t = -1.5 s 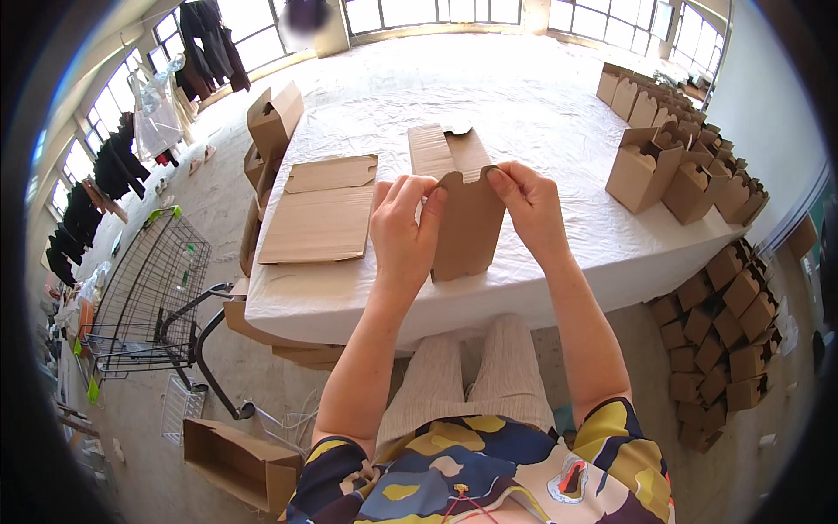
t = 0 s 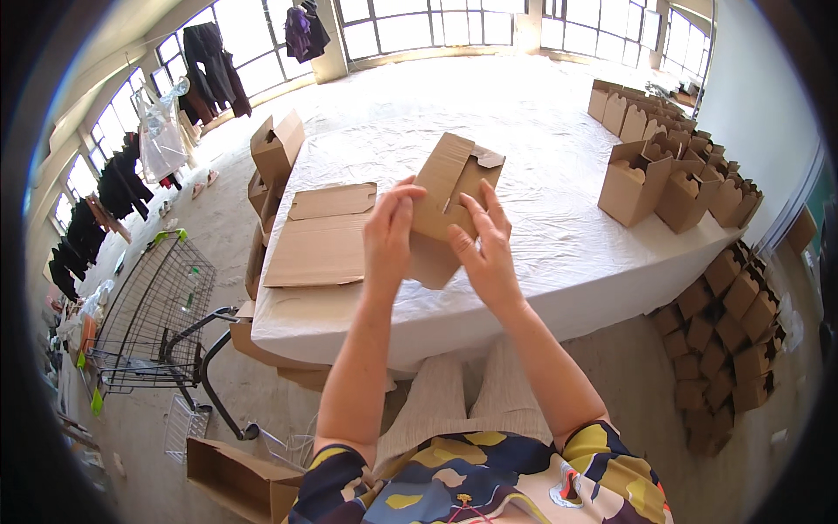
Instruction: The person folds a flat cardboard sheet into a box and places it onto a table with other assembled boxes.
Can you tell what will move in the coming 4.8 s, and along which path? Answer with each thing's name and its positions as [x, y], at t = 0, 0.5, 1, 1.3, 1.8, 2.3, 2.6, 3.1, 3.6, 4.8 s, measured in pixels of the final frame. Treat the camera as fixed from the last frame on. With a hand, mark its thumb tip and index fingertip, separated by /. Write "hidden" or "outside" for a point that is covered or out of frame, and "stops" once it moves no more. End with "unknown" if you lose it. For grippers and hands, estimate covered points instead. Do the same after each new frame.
brown cardboard box: [448, 207] [447, 237] [446, 240] [446, 239] [444, 237] [442, 237] [442, 236] [439, 233] [443, 235] [445, 237]
left hand: [405, 198]/[421, 192] [398, 178]/[390, 178] [392, 198]/[407, 192] [404, 195]/[407, 193] [401, 194]/[402, 196] [394, 189]/[394, 195] [391, 187]/[395, 193] [400, 191]/[400, 196] [395, 199]/[406, 187] [403, 214]/[406, 207]
right hand: [448, 231]/[466, 200] [442, 242]/[445, 217] [432, 210]/[433, 205] [415, 213]/[415, 215] [409, 216]/[410, 214] [408, 207]/[407, 196] [412, 206]/[414, 194] [415, 208]/[416, 199] [413, 206]/[410, 187] [462, 184]/[466, 166]

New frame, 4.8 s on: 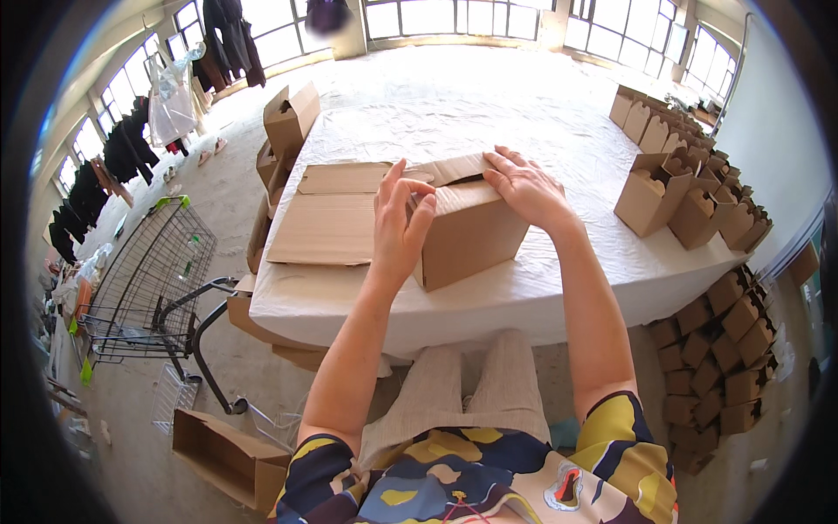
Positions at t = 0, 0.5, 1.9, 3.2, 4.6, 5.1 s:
left hand: [426, 197]/[429, 191] [414, 196]/[380, 169] [373, 260]/[355, 215] [412, 216]/[414, 209] [421, 217]/[422, 217] [406, 184]/[404, 161]
right hand: [487, 174]/[492, 155] [521, 155]/[519, 160] [542, 248]/[542, 215] [527, 209]/[517, 187] [517, 202]/[495, 212] [468, 239]/[470, 229]

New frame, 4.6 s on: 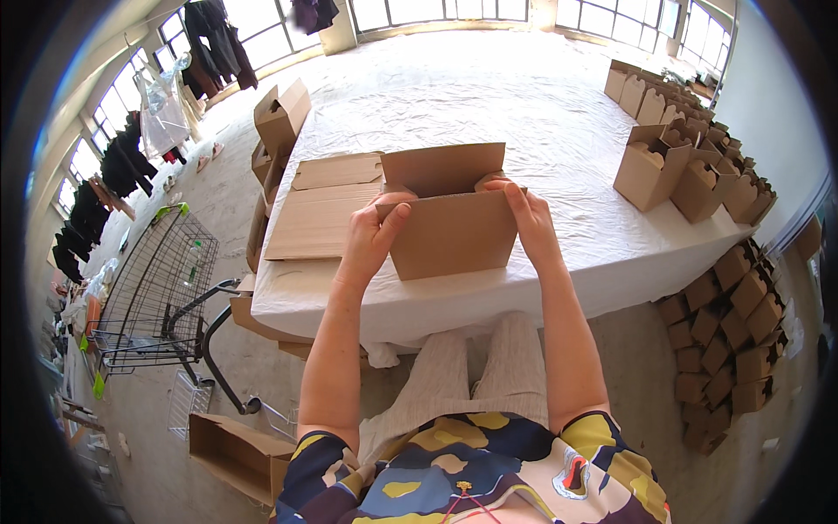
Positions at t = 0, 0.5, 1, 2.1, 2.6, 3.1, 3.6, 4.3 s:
left hand: [410, 205]/[413, 205] [394, 173]/[390, 150] [421, 197]/[388, 163] [444, 214]/[419, 175] [437, 218]/[427, 173] [433, 216]/[421, 165] [487, 228]/[449, 197] [485, 231]/[454, 197]
right hand: [508, 183]/[488, 195] [460, 224]/[461, 214] [442, 234]/[445, 208] [496, 212]/[490, 163] [496, 212]/[490, 165] [496, 215]/[489, 167] [498, 214]/[491, 167] [484, 187]/[478, 155]

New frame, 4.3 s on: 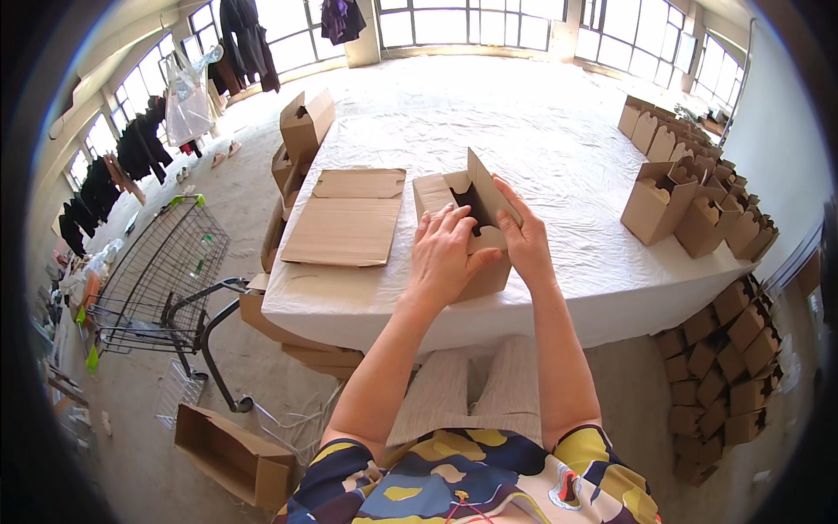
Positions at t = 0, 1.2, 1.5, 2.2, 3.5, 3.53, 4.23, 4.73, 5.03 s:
brown cardboard box: [466, 227] [459, 230] [459, 232] [463, 232] [695, 263] [695, 264] [682, 227] stops
left hand: [499, 251]/[471, 218] [486, 250]/[469, 211] [484, 251]/[468, 212] [429, 239]/[416, 211] [650, 281]/[658, 235] [652, 283]/[660, 235] [530, 301]/[537, 266] [399, 264]/[393, 242] [317, 245]/[294, 230]
right hand: [500, 211]/[498, 180] [472, 238]/[479, 213] [471, 242]/[477, 212] [468, 273]/[499, 223] [627, 292]/[672, 291] [633, 289]/[677, 290] [655, 256]/[677, 259] [621, 274]/[628, 259] [526, 248]/[519, 236]

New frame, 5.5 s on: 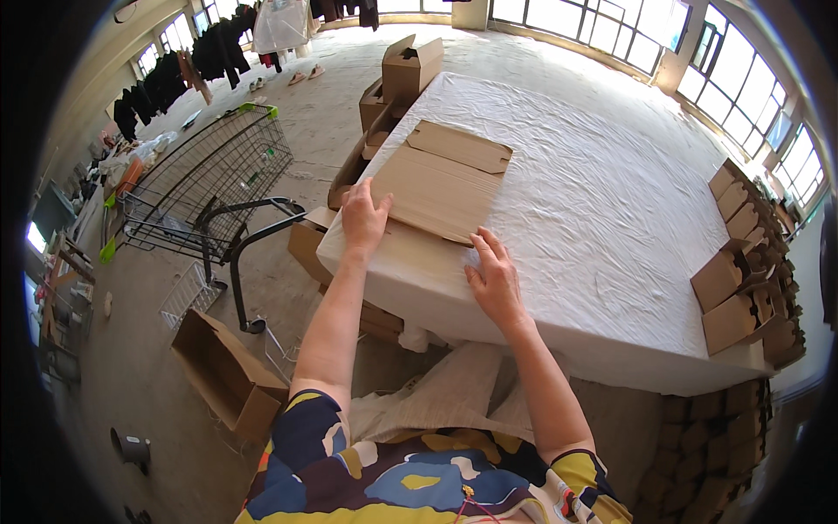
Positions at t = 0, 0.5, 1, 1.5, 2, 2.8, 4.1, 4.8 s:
brown cardboard box blank: [439, 181] [442, 169] [468, 166] [549, 173] [594, 265] [581, 242] [564, 244] [587, 217]
left hand: [389, 197]/[370, 178] [383, 184]/[371, 162] [419, 195]/[420, 163] [506, 223]/[530, 198] [576, 258]/[598, 243] [572, 182]/[598, 151] [551, 178]/[568, 163] [544, 200]/[555, 207]
right hand: [472, 266]/[476, 235] [473, 266]/[477, 240] [479, 260]/[487, 241] [553, 165]/[569, 137] [581, 184]/[598, 152] [610, 191]/[600, 171] [573, 196]/[571, 195] [646, 185]/[647, 193]

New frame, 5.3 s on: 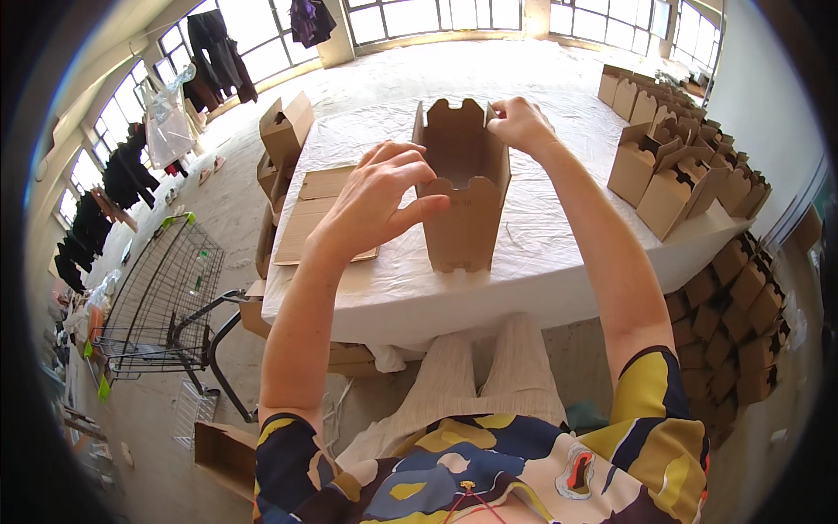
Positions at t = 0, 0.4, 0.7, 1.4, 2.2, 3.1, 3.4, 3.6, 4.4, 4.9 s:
brown cardboard box blank: [461, 190] [449, 196] [474, 194] [470, 210] [459, 196] [459, 185] [457, 183] [445, 184] [442, 190] [450, 192]
left hand: [439, 196]/[428, 187] [442, 185]/[439, 185] [462, 195]/[461, 192] [448, 180]/[472, 169] [464, 185]/[474, 181] [492, 225]/[483, 199] [459, 204]/[446, 197] [401, 204]/[407, 188] [384, 170]/[385, 169] [385, 156]/[394, 149]
right hand: [493, 125]/[494, 122] [489, 151]/[473, 157] [493, 144]/[507, 157] [457, 140]/[465, 153] [473, 135]/[483, 158] [477, 129]/[482, 152] [454, 138]/[473, 162] [461, 153]/[465, 145] [484, 154]/[482, 150] [487, 160]/[485, 161]

